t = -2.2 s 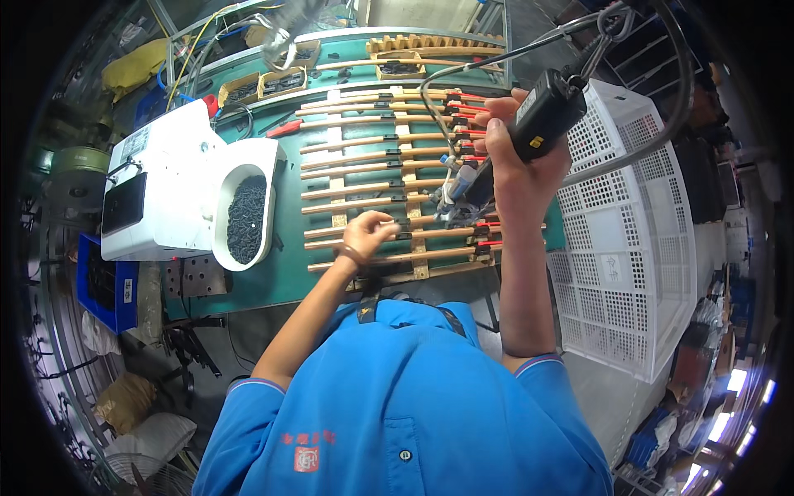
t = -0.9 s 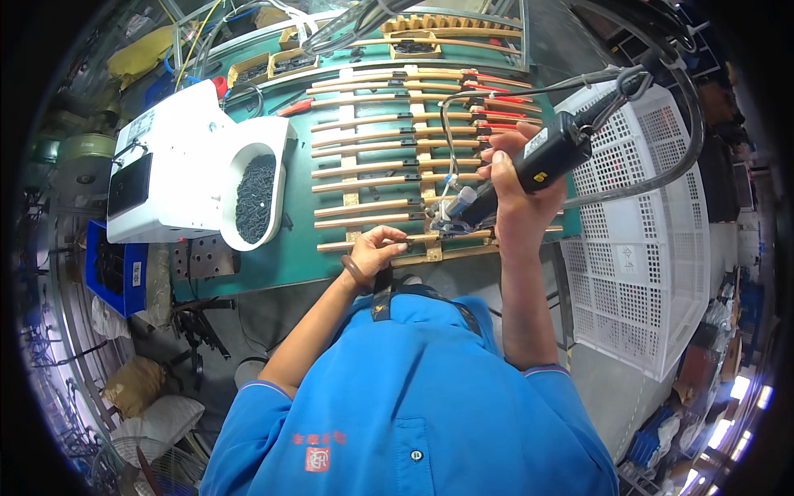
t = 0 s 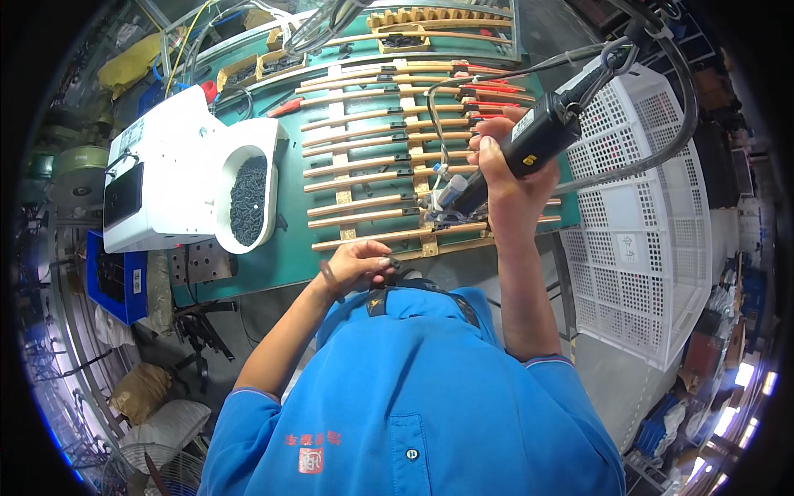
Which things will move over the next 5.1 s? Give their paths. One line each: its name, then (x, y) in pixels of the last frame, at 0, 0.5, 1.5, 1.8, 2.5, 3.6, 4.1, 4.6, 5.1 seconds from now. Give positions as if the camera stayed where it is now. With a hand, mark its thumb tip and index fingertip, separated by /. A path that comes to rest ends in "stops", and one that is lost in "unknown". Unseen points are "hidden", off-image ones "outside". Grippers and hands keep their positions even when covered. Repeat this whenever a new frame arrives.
black electric screwdriver: (524, 149) (505, 178) (492, 180) (481, 192) (474, 184) (540, 126) (526, 98) (527, 99) (528, 81)
left hand: (387, 261)/(390, 251) (409, 240)/(405, 235) (412, 240)/(407, 234) (412, 238)/(405, 235) (412, 239)/(405, 235) (409, 243)/(406, 235) (290, 160)/(293, 150) (263, 58)/(273, 66) (316, 131)/(323, 131)
right hand: (483, 142)/(507, 111) (465, 170)/(486, 143) (452, 174)/(472, 151) (442, 185)/(457, 164) (438, 180)/(452, 161) (500, 117)/(517, 93) (497, 80)/(521, 51) (506, 83)/(523, 62) (498, 72)/(520, 50)

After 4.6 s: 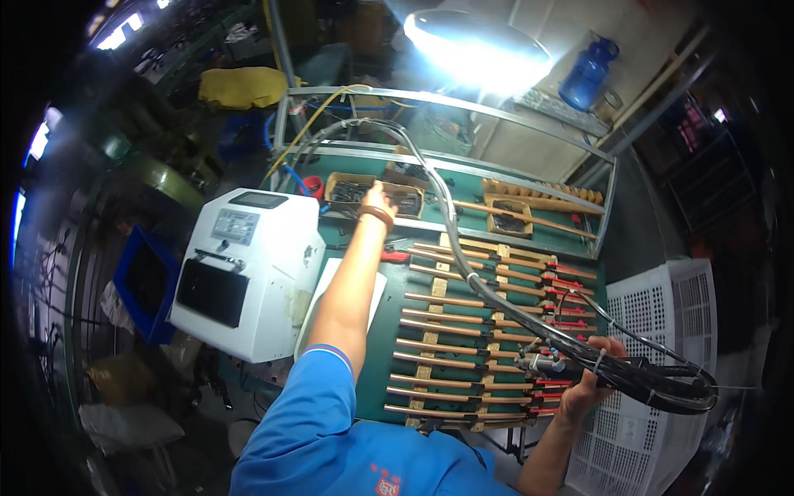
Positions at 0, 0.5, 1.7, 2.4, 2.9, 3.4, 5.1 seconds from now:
black electric screwdriver: (602, 372) (609, 360) (603, 291) (609, 293) (606, 283) (592, 208) (565, 218)
left hand: (376, 181)/(380, 189) (425, 315)/(430, 316) (354, 322)/(350, 315) (317, 318)/(320, 313) (379, 320)/(383, 313) (478, 255)/(472, 256) (484, 261)/(471, 258)
right hand: (594, 355)/(612, 337) (593, 346)/(614, 326) (593, 272)/(604, 256) (603, 277)/(610, 261) (596, 261)/(605, 247) (570, 201)/(580, 194) (544, 211)/(553, 200)

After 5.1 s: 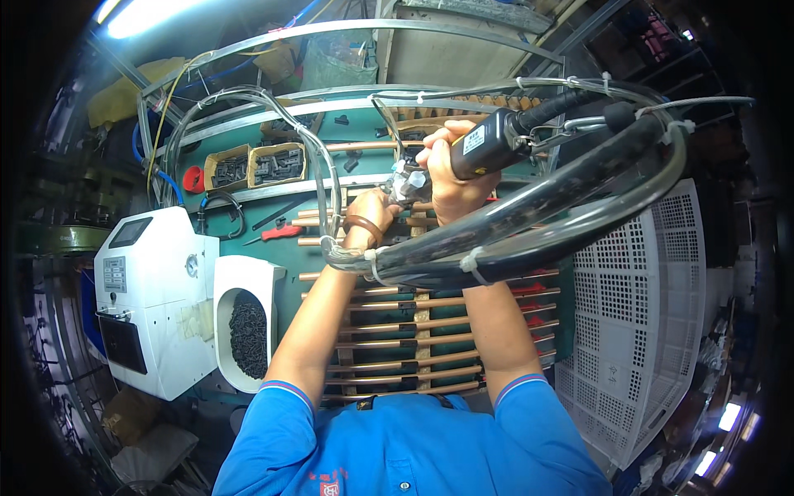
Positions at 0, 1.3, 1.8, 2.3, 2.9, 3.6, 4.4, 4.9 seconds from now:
black electric screwdriver: (478, 151) (451, 149) (450, 152) (450, 156) (458, 149) (498, 136) (473, 167) (456, 170)
left hand: (398, 210)/(383, 208) (394, 208)/(375, 203) (401, 205)/(388, 188) (363, 216)/(359, 209) (361, 213)/(355, 205) (378, 205)/(378, 204) (393, 227)/(388, 220) (367, 214)/(373, 220)
right hand: (439, 146)/(454, 127) (405, 153)/(417, 141) (409, 152)/(424, 136) (411, 155)/(423, 145) (418, 140)/(430, 126) (454, 141)/(468, 124) (429, 166)/(443, 147) (416, 169)/(434, 155)

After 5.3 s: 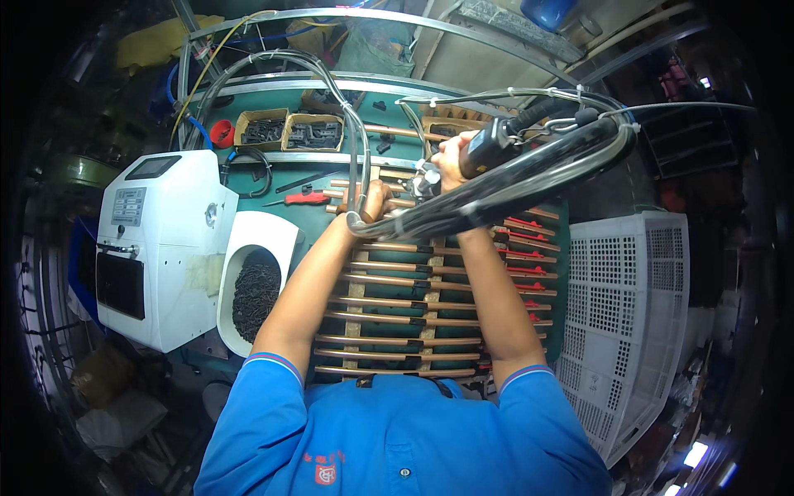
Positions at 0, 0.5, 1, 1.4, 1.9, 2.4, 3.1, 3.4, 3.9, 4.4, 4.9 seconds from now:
black electric screwdriver: (480, 151) (552, 163) (519, 178) (510, 185) (516, 183) (520, 183) (506, 189) (499, 190) (505, 198) (496, 183) (507, 197)
left hand: (395, 199)/(392, 199) (422, 226)/(421, 216) (417, 225)/(416, 208) (417, 222)/(413, 220) (412, 218)/(412, 216) (418, 225)/(419, 223) (418, 228)/(413, 219) (396, 219)/(395, 213) (403, 221)/(393, 216) (393, 213)/(394, 214) (400, 218)/(392, 211)
right hand: (442, 151)/(450, 138) (526, 154)/(534, 144) (479, 179)/(495, 166) (478, 177)/(489, 166) (483, 176)/(495, 165) (489, 174)/(502, 163) (476, 176)/(492, 162) (482, 201)/(484, 177) (471, 182)/(490, 174) (468, 176)/(481, 167) (474, 187)/(490, 171)

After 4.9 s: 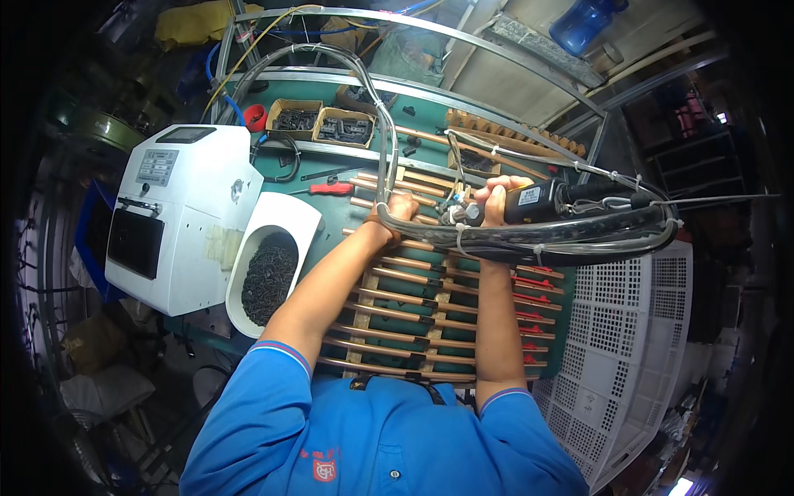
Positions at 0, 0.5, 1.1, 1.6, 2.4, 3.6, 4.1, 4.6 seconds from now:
black electric screwdriver: (525, 202) (538, 186) (571, 220) (530, 232) (523, 240) (570, 238) (543, 252) (517, 262)
left hand: (416, 220)/(409, 213) (423, 222)/(414, 213) (431, 251)/(431, 240) (431, 256)/(427, 245) (428, 257)/(423, 246) (428, 269)/(428, 255) (427, 271)/(426, 263) (429, 271)/(422, 264)
right hand: (495, 190)/(511, 176) (510, 176)/(523, 162) (547, 202)/(575, 176) (507, 209)/(520, 212) (497, 216)/(525, 202) (542, 224)/(564, 200) (512, 226)/(529, 219) (494, 240)/(512, 245)

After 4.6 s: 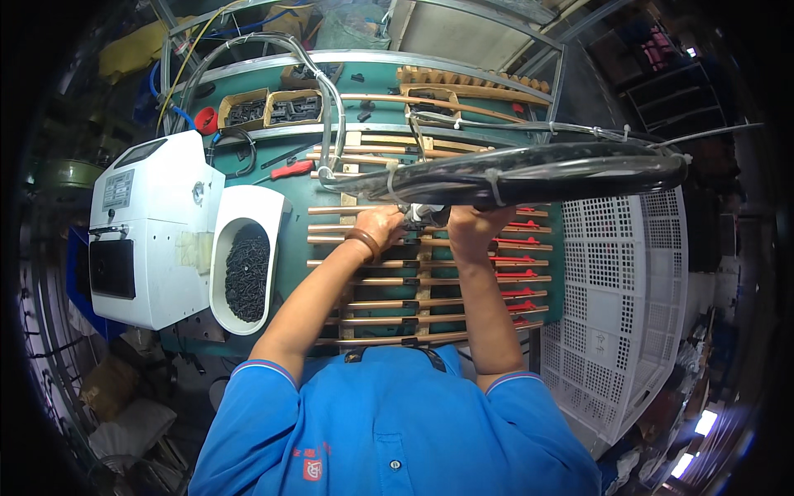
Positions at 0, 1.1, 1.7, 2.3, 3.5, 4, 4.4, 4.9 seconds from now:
black electric screwdriver: (486, 198) (474, 197) (479, 209) (496, 187) (517, 200) (516, 186) (523, 191) (523, 200)
left hand: (407, 231)/(398, 225) (388, 229)/(378, 226) (407, 230)/(396, 225) (410, 227)/(404, 222) (406, 231)/(398, 218) (404, 232)/(398, 229) (366, 244)/(360, 243) (383, 246)/(388, 241)
right hand: (457, 180)/(477, 181) (456, 193)/(474, 173) (453, 193)/(476, 176) (501, 199)/(488, 156) (481, 175)/(500, 165) (481, 170)/(503, 151) (490, 175)/(509, 158) (488, 185)/(508, 165)

